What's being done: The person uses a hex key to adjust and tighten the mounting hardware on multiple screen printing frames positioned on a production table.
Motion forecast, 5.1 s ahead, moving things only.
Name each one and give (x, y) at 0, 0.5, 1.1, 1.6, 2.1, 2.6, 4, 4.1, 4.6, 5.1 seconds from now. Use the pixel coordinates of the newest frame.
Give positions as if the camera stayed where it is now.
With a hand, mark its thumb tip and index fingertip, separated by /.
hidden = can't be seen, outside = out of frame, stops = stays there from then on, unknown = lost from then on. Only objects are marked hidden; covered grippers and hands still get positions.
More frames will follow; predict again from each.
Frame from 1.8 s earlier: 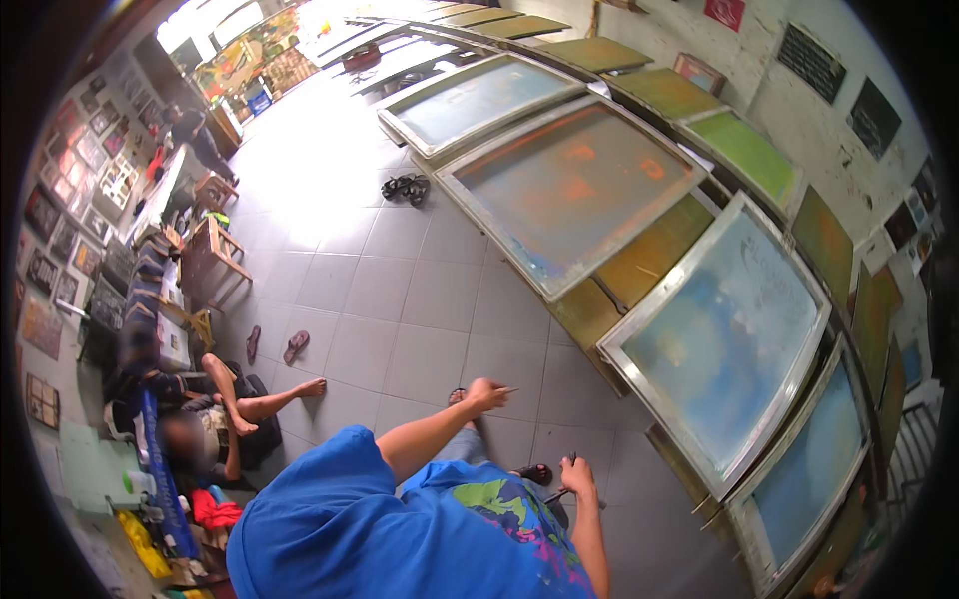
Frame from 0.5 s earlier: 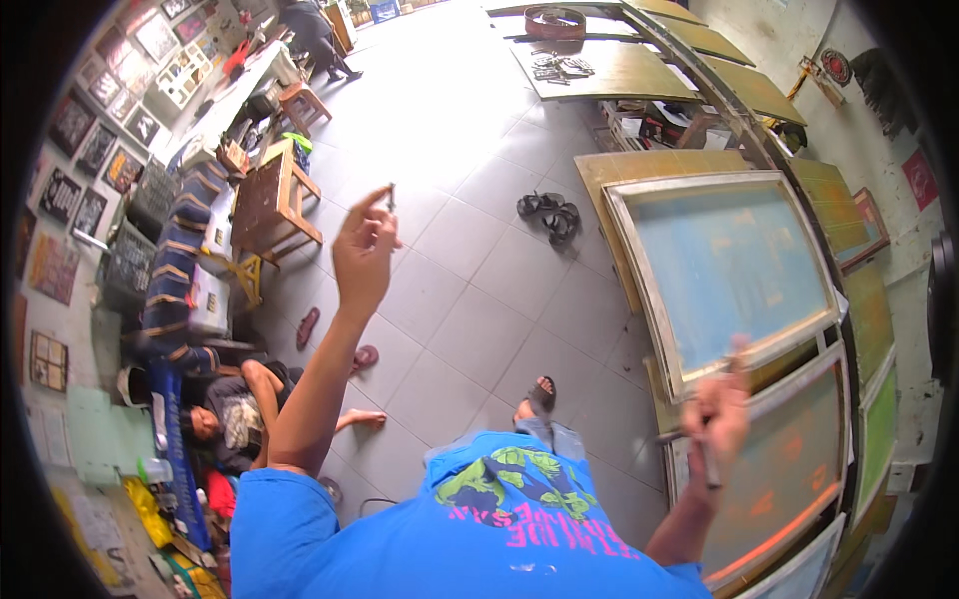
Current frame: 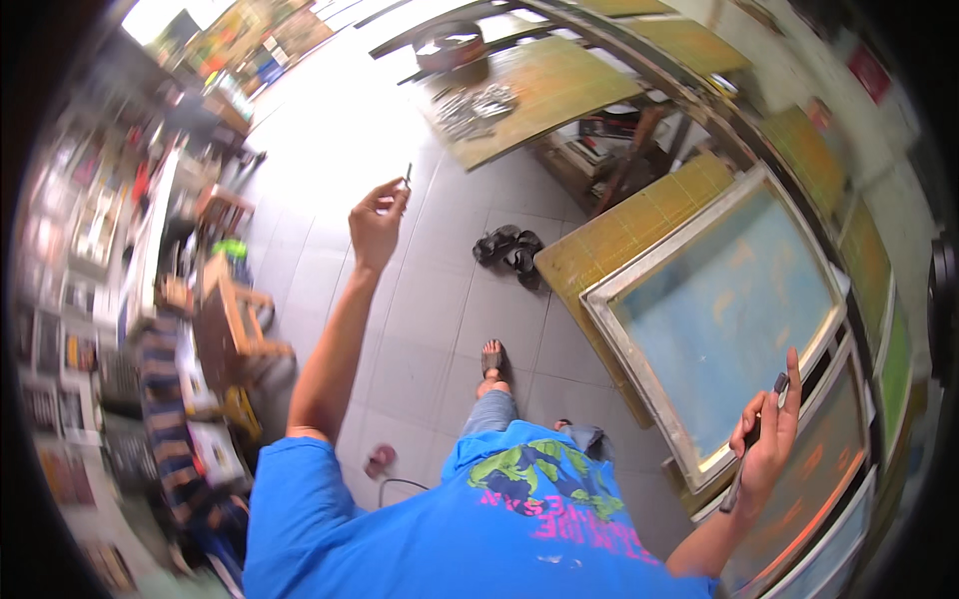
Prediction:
Y-shaped socket wrench: (752, 457) outside (578, 550) (603, 591) outside (750, 598) outside outside outside outside
open-end spanner: hidden hidden hidden hidden (759, 580) (749, 589) outside outside outside outside
silver screen frame with lettered blue mesh: (832, 547) (832, 547) (832, 547) (832, 547) (832, 547) (832, 547) (799, 584) (797, 585) (797, 585) (781, 591)
left hand: (404, 190)/(401, 180) (465, 115)/(462, 111) (604, 500)/(608, 496) (632, 593)/(616, 593) outside (778, 584)/(765, 586) (763, 589)/(761, 571) (759, 590)/(758, 570) (759, 587)/(753, 576) outside

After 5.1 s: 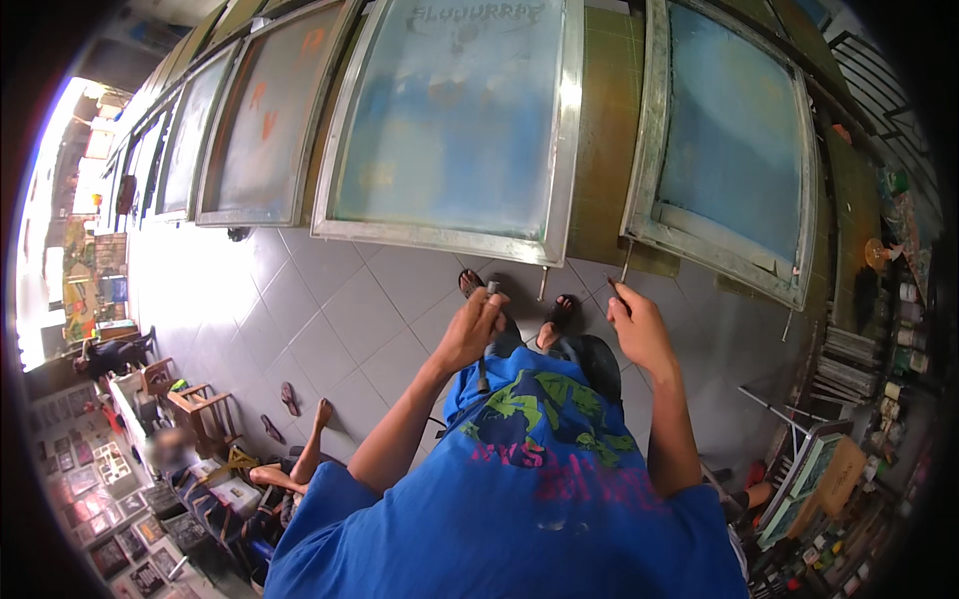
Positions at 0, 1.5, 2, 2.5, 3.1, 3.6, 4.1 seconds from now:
Y-shaped socket wrench: (482, 352) (537, 335) (546, 332) (550, 319) (539, 346) (529, 328) (543, 335)
open-end spanner: (617, 294) (550, 272) (556, 274) (558, 273) (580, 263) (588, 168) (590, 186)
left hand: (496, 298)/(502, 308) (537, 297)/(547, 325) (543, 293)/(549, 328) (544, 291)/(548, 320) (539, 291)/(545, 318) (545, 294)/(551, 305) (545, 294)/(554, 298)
right hand: (614, 300)/(608, 284) (551, 270)/(547, 267) (551, 275)/(548, 271) (557, 279)/(561, 276) (585, 256)/(594, 247) (590, 181)/(600, 169) (550, 326)/(539, 328)

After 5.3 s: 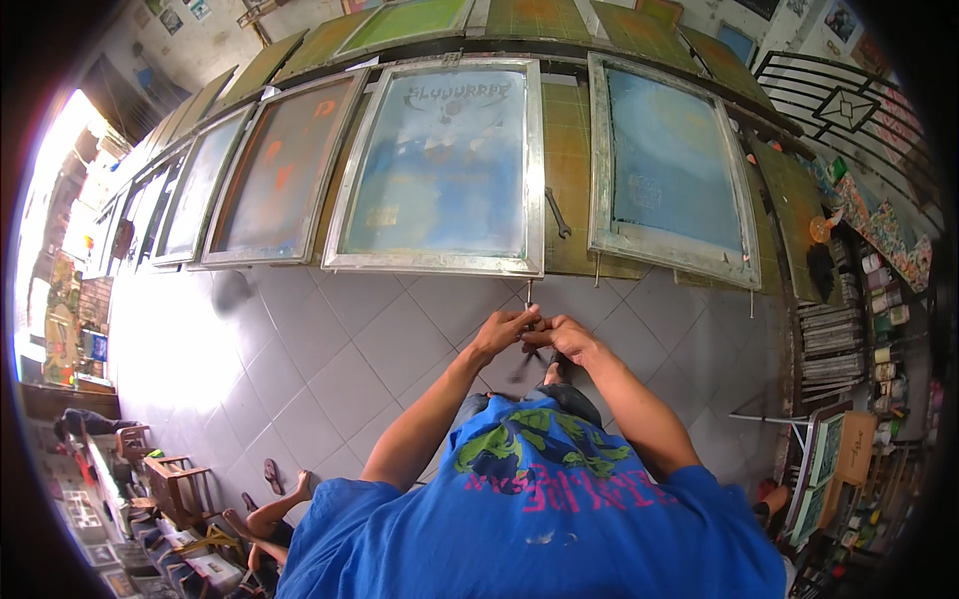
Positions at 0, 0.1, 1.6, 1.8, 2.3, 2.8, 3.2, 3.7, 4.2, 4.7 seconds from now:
left hand: (537, 311)/(536, 323) (539, 312)/(534, 325) (536, 313)/(524, 326) (529, 311)/(526, 320) (537, 314)/(524, 324) (538, 315)/(528, 327) (535, 317)/(523, 328) (537, 320)/(523, 325) (540, 311)/(535, 316) (539, 298)/(531, 303)

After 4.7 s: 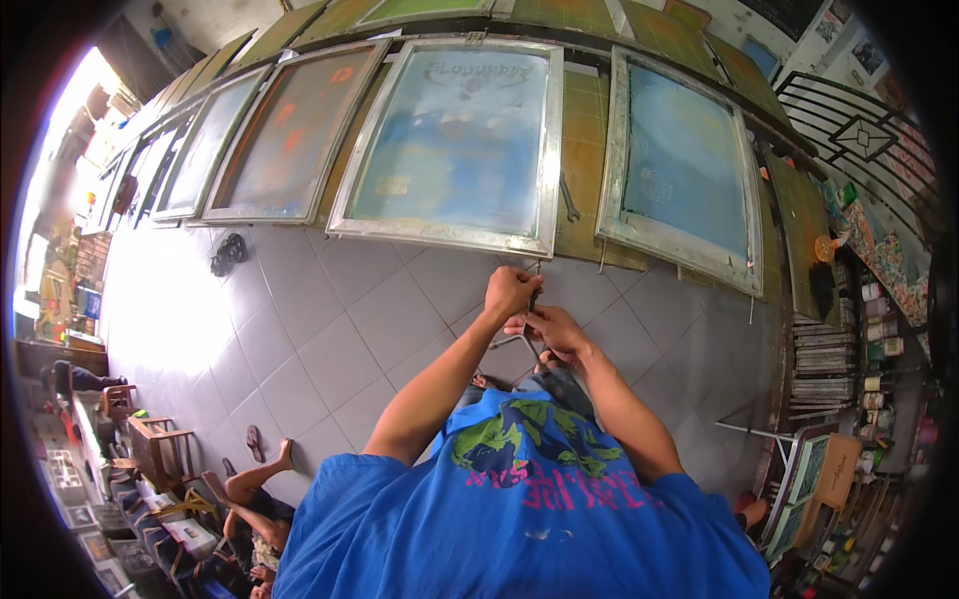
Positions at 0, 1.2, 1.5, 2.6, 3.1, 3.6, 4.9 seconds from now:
left hand: (542, 279)/(533, 285) (539, 296)/(524, 291) (540, 297)/(530, 301) (542, 297)/(531, 307) (544, 298)/(535, 309) (549, 293)/(538, 295) (536, 297)/(537, 299)
right hand: (520, 312)/(515, 317) (522, 315)/(520, 316) (525, 318)/(519, 318) (525, 321)/(517, 321) (522, 322)/(516, 325) (523, 328)/(526, 331) (534, 326)/(516, 325)

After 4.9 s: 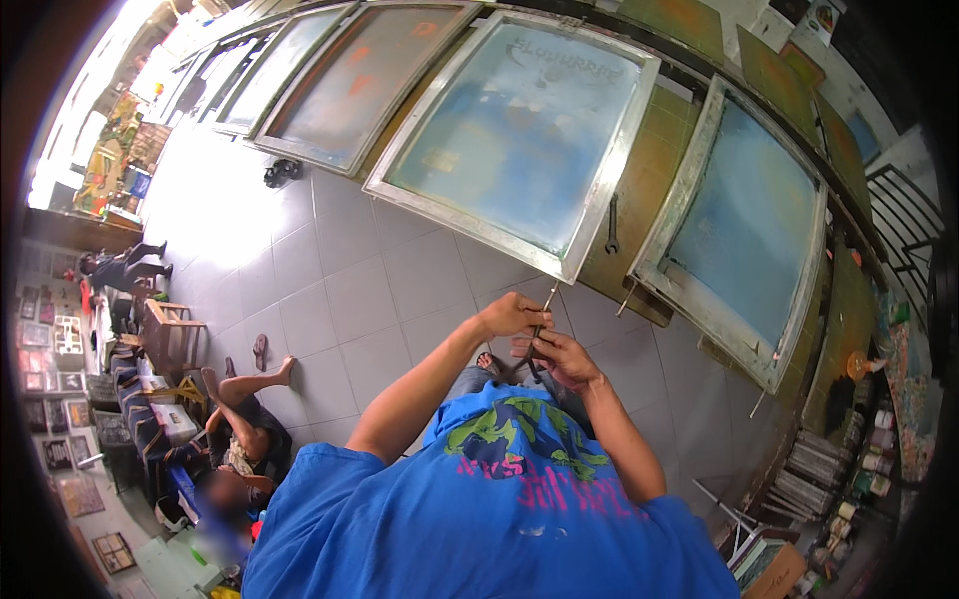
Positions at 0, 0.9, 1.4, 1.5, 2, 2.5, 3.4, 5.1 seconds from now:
Y-shaped socket wrench: (530, 353) (526, 355) (523, 357) (525, 355) (523, 357) (523, 356) (523, 353) (591, 413)
left hand: (549, 316)/(551, 317) (549, 325)/(542, 313) (548, 325)/(548, 325) (549, 327)/(545, 324) (555, 309)/(546, 307) (549, 300)/(542, 309) (555, 309)/(542, 303) (388, 415)/(375, 404)
right hand: (537, 344)/(521, 336) (523, 337)/(520, 336) (528, 337)/(522, 342) (525, 334)/(517, 339) (527, 338)/(519, 342) (524, 341)/(519, 347) (523, 337)/(521, 342) (582, 400)/(595, 404)

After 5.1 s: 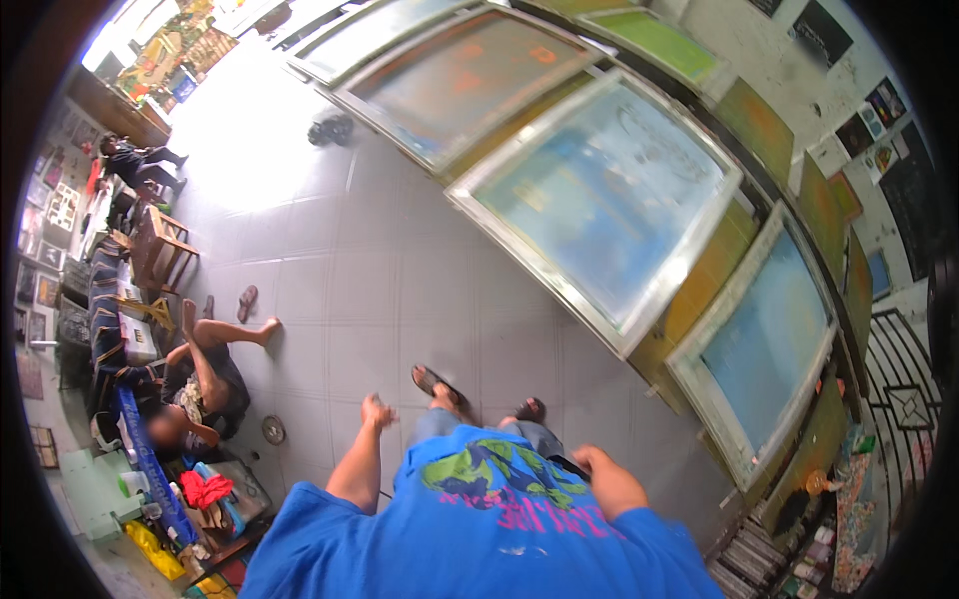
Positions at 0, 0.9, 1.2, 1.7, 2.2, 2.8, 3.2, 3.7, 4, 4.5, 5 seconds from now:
Y-shaped socket wrench: (569, 467) (379, 217) (332, 130) (263, 65) (276, 47) (292, 39) (262, 61) (298, 98) (372, 85) (363, 64) (436, 164)
pale blue screen frame with orange smudges: (375, 33) (375, 33) (375, 33) (375, 33) (375, 33) (375, 33) (375, 33) (375, 33) (395, 19) (393, 11) (464, 48)
small metal bolt: hidden (263, 212) (234, 160) (239, 120) (254, 70) hidden hidden hidden hidden hidden hidden
left hand: (380, 404)/(369, 389) (263, 214)/(262, 216) (230, 163)/(231, 164) (235, 121)/(237, 122) (252, 69)/(252, 70) (302, 21)/(303, 22) (309, 17)/(310, 15) (342, 21)/(345, 23) (358, 34)/(355, 24) (352, 19)/(351, 25) (396, 60)/(398, 61)
right hand: (566, 453)/(576, 461) (348, 179)/(353, 174) (307, 106)/(309, 113) (254, 57)/(250, 69) (282, 32)/(275, 40) (312, 23)/(312, 23) (281, 45)/(290, 47) (325, 73)/(329, 85) (382, 65)/(381, 80) (361, 58)/(368, 70) (445, 136)/(454, 155)

